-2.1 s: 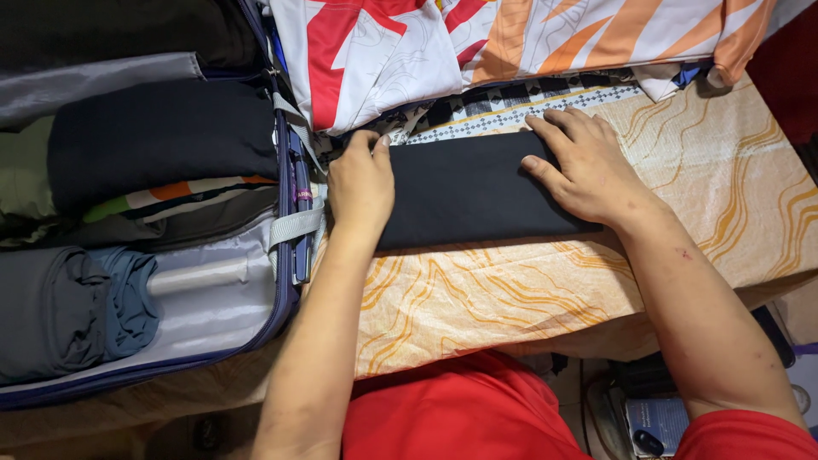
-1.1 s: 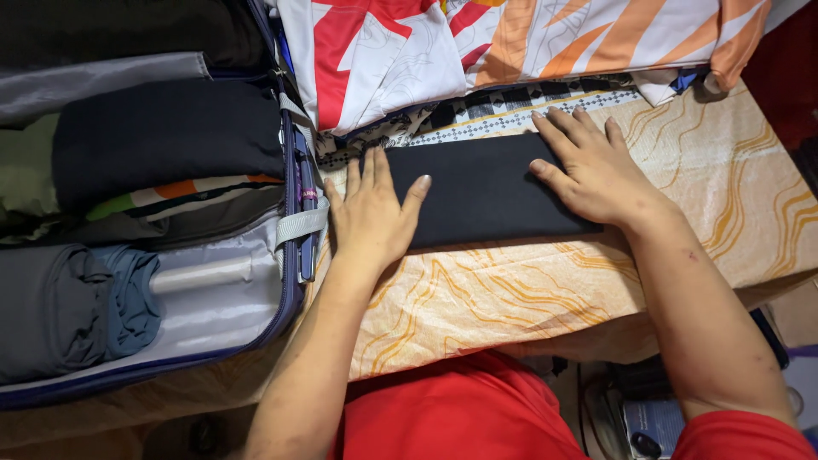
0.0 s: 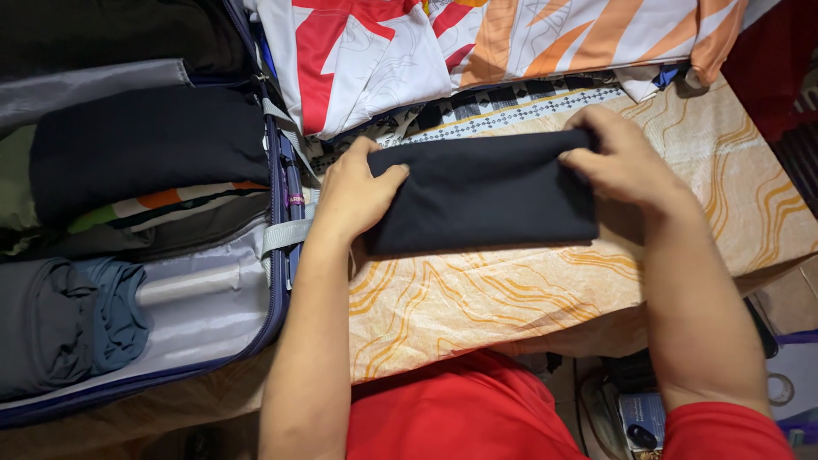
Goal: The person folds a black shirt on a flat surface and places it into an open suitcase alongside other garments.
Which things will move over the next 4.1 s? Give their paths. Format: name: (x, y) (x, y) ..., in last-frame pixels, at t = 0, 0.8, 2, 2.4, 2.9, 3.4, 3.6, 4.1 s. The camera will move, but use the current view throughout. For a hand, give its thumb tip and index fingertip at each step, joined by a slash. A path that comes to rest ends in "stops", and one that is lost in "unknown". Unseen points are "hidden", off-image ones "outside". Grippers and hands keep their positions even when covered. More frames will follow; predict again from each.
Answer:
folded black shirt: (483, 192) (485, 186) (472, 189) (469, 193) (484, 205) (484, 198) (484, 201) (384, 217)
left hand: (402, 165)/(377, 149) (396, 158)/(367, 131) (461, 196)/(422, 139) (401, 177)/(376, 149) (407, 196)/(371, 167) (401, 188)/(346, 157) (403, 198)/(343, 158) (216, 239)/(192, 194)
right hand: (565, 157)/(568, 137) (561, 149)/(560, 114) (492, 202)/(491, 132) (521, 167)/(509, 124) (556, 176)/(560, 136) (573, 158)/(578, 104) (571, 160)/(579, 103) (500, 146)/(480, 123)

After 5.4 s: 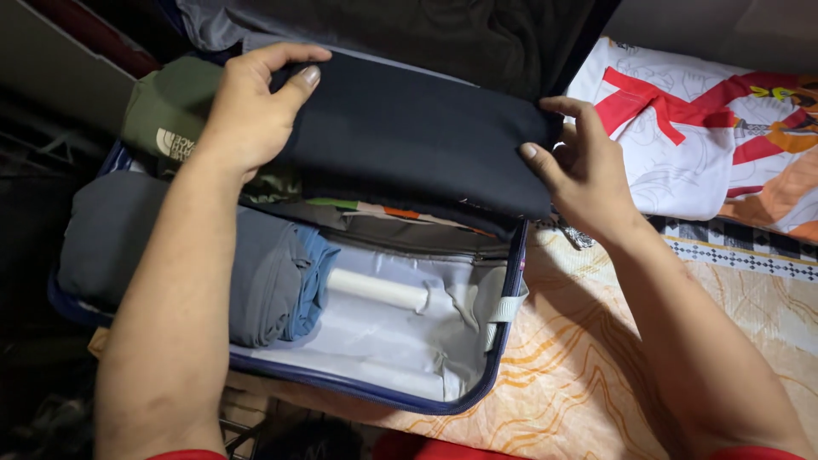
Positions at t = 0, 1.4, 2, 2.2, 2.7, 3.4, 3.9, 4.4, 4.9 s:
folded black shirt: (419, 135) (402, 140) (412, 140) (415, 138) (408, 141) (356, 172) (384, 163) (391, 160) (393, 150)
left hand: (318, 75)/(326, 57) (297, 77)/(312, 52) (320, 91)/(312, 50) (317, 89)/(309, 48) (315, 88)/(305, 45) (255, 176)/(235, 114) (252, 168)/(237, 113) (265, 169)/(233, 110) (266, 168)/(236, 110)
right hand: (526, 149)/(537, 110) (537, 142)/(539, 119) (530, 174)/(536, 129) (538, 179)/(535, 128) (505, 237)/(501, 97) (312, 135)/(286, 94) (271, 158)/(285, 116) (285, 155)/(273, 96) (277, 118)/(306, 88)

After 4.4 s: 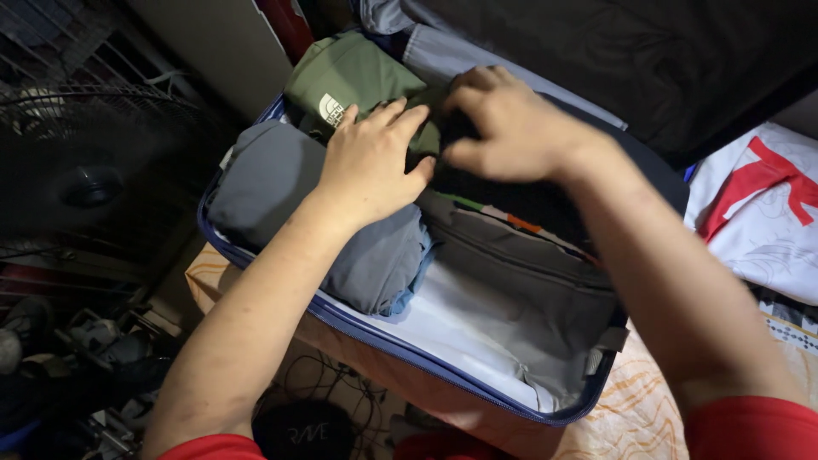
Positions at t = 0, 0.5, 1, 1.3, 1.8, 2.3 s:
folded black shirt: (543, 185) (537, 178) (534, 175) (539, 174) (579, 183) (581, 190)
left hand: (429, 162)/(422, 106) (428, 161)/(424, 106) (426, 161)/(424, 105) (445, 151)/(445, 102) (586, 185)/(586, 131) (581, 183)/(584, 130)
right hand: (455, 154)/(457, 103) (452, 122)/(474, 103) (451, 129)/(476, 113) (542, 96)/(539, 69) (671, 211)/(677, 171) (673, 222)/(685, 196)

